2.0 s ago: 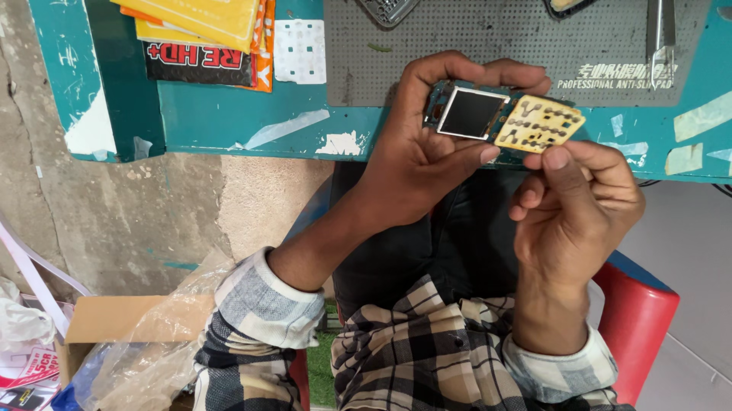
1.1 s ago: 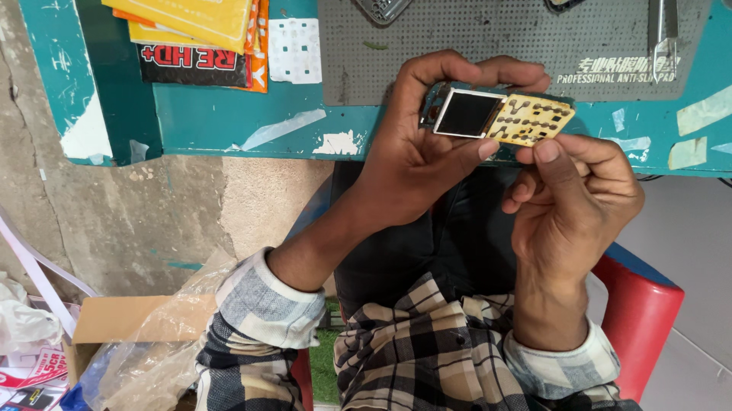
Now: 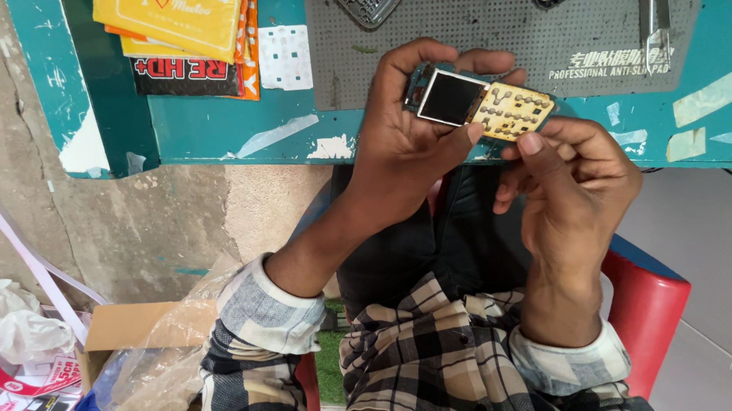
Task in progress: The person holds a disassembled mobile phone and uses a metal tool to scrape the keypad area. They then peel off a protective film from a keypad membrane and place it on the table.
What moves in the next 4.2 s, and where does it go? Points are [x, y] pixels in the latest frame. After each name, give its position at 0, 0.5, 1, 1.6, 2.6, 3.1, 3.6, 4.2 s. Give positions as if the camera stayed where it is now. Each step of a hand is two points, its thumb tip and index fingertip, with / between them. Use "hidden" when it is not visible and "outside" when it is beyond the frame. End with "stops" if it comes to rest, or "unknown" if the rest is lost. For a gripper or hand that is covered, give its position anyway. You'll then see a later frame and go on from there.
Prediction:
phone circuit board with screen: [478, 103] [475, 109] [478, 112] [488, 90] [513, 102] [516, 124] [518, 133] [519, 123]
yellow keypad membrane: [514, 113] [511, 118] [512, 121] [506, 117] [501, 141] [506, 157] [506, 167] [508, 155]
left hand: [475, 128]/[452, 55] [472, 135]/[446, 61] [479, 136]/[455, 61] [467, 129]/[482, 115] [470, 135]/[483, 98] [473, 152]/[492, 117] [482, 156]/[496, 133] [479, 148]/[493, 125]
right hand: [531, 134]/[531, 131] [507, 132]/[516, 130] [506, 132]/[514, 129] [500, 147]/[514, 125] [535, 139]/[530, 115] [542, 143]/[536, 137] [540, 142]/[539, 143] [542, 137]/[536, 131]

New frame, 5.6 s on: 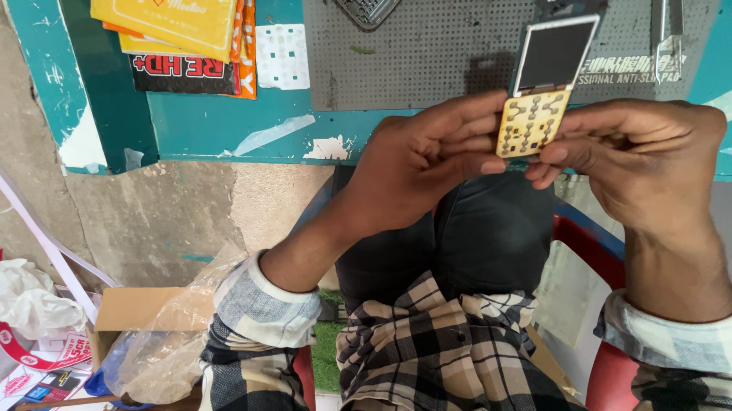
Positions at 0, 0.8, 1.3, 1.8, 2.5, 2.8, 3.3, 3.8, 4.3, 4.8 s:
phone circuit board with screen: [546, 83] [455, 155] [441, 116] [461, 127] [476, 141] [477, 144] [484, 151] stops
yellow keypad membrane: [532, 124] [480, 179] [472, 142] [491, 151] [503, 161] [503, 163] [506, 169] stops
left hand: [486, 160]/[499, 105] [465, 200]/[484, 111] [457, 167]/[461, 84] [472, 179]/[478, 93] [486, 192]/[495, 110] [487, 199]/[497, 118] [489, 199]/[506, 126] [494, 200]/[506, 132] [488, 193]/[503, 127] [485, 189]/[502, 137]
right hand: [552, 135]/[551, 124] [535, 178]/[520, 157] outside [508, 211]/[542, 171] [502, 211]/[533, 180] [506, 204]/[536, 182] [507, 213]/[541, 181] [511, 202]/[537, 180] [540, 184]/[560, 151] [535, 180]/[564, 154]

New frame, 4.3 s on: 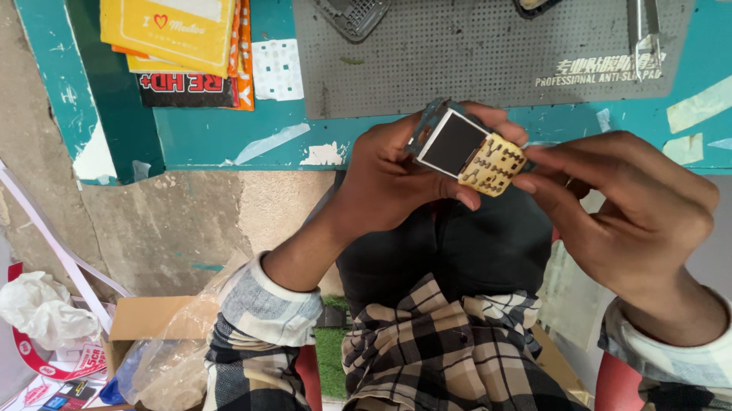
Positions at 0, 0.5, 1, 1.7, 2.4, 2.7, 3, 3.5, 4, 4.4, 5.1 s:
phone circuit board with screen: [470, 151] [468, 153] [489, 155] [503, 158] [496, 158] [490, 160] [485, 160] [480, 159] [475, 154] [460, 141] [441, 127]
yellow keypad membrane: [493, 166] [493, 165] [499, 181] [509, 175] [508, 182] [509, 182] [510, 178] [514, 173] [522, 166] [535, 154] [561, 145]
left hand: [475, 191]/[486, 127] [472, 187]/[486, 136] [484, 205]/[500, 133] [498, 219]/[506, 125] [500, 211]/[503, 135] [494, 212]/[499, 139] [488, 210]/[494, 137] [485, 207]/[492, 131] [477, 192]/[490, 122] [480, 187]/[475, 117] [454, 177]/[450, 100]
right hand: [527, 181]/[544, 149] [521, 177]/[546, 151] [506, 202]/[524, 176] [506, 202]/[525, 182] [520, 189]/[533, 181] [524, 189]/[536, 184] [531, 191]/[535, 189] [537, 188]/[538, 185] [552, 181]/[548, 180] [568, 173]/[564, 173] [606, 157]/[599, 159]

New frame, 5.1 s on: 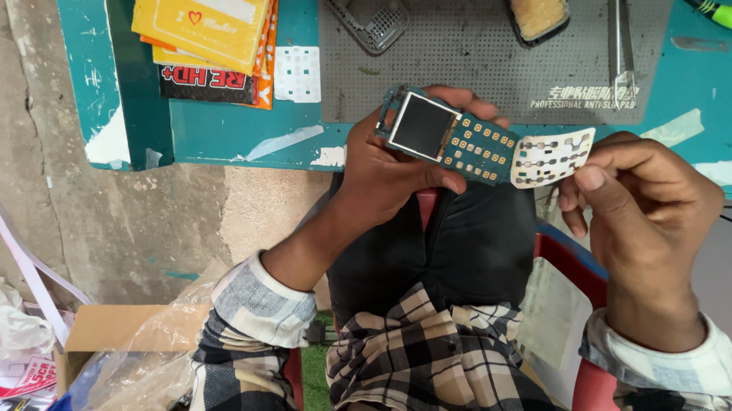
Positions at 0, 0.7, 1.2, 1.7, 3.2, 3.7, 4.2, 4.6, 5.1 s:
phone circuit board with screen: [448, 135] [438, 140] [436, 149] [436, 150] [417, 117] [420, 120] [420, 124] [419, 122] [433, 128]
yellow keypad membrane: [551, 159] outside outside outside hidden hidden hidden hidden hidden
metal scalpel blade: [697, 45] [697, 45] [697, 45] [697, 45] [668, 64] hidden hidden hidden hidden
left hand: [458, 181]/[458, 111] [454, 190]/[456, 112] [451, 180]/[454, 111] [450, 184]/[454, 114] [425, 165]/[427, 84] [426, 173]/[430, 96] [424, 179]/[431, 95] [425, 178]/[429, 92] [444, 184]/[444, 106]
right hand: [591, 170]/[584, 172] outside outside [726, 140]/[729, 123] [668, 83]/[656, 101] unknown

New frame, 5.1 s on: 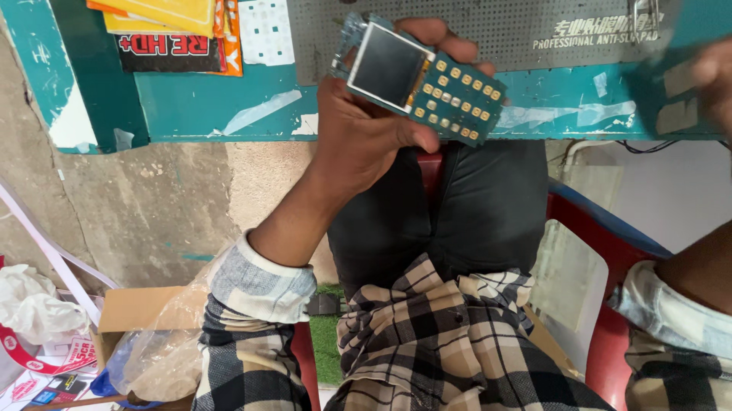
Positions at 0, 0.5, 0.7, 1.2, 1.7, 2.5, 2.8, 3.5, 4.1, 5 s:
phone circuit board with screen: [421, 80] [456, 109] [456, 108] [457, 112] [457, 117] [453, 120] [453, 121] [454, 119] [426, 124] [407, 140]
metal scalpel blade: hidden [528, 153] [537, 149] [507, 153] [507, 149] [504, 143] [507, 141] [512, 135] [643, 108] outside
left hand: [436, 144]/[431, 53] [465, 152]/[471, 72] [466, 154]/[473, 73] [468, 161]/[479, 80] [463, 170]/[468, 93] [467, 170]/[464, 100] [467, 168]/[461, 99] [466, 169]/[463, 99] [452, 169]/[444, 96] [431, 186]/[422, 109]
right hand: [668, 63]/[669, 71] [560, 173]/[547, 154] [570, 165]/[557, 151] [540, 168]/[532, 154] [541, 162]/[529, 153] [536, 154]/[530, 142] [540, 154]/[532, 139] [545, 150]/[536, 136] [656, 137]/[658, 122] outside

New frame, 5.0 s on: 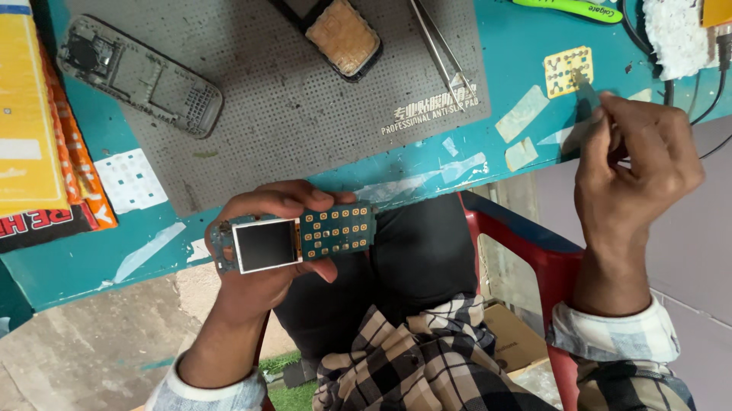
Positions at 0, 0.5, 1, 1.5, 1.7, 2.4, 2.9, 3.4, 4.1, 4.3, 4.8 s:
phone circuit board with screen: [295, 239] [293, 240] [292, 238] [290, 237] [289, 236] [294, 196] [303, 130] [319, 130] stops
metal scalpel blade: [586, 88] [581, 84] [586, 86] [577, 87] [576, 89] [588, 90] [530, 121] [527, 123] [485, 155] [491, 154] [491, 153]
left hand: [332, 270]/[299, 210] [327, 277]/[297, 217] [326, 276]/[294, 210] [325, 272]/[290, 206] [322, 271]/[289, 210] [328, 221]/[301, 162] [324, 161]/[308, 124] [298, 157]/[277, 121] [483, 180]/[467, 141] [484, 187]/[466, 140] [484, 191]/[469, 142]
right hand: [603, 110]/[604, 95] [610, 127]/[593, 104] [611, 131]/[592, 106] [590, 121]/[575, 112] [583, 128]/[571, 116] [604, 128]/[582, 111] [546, 144]/[538, 135] [538, 144]/[538, 140] [495, 170]/[492, 174] [500, 171]/[500, 175] [495, 171]/[505, 178]

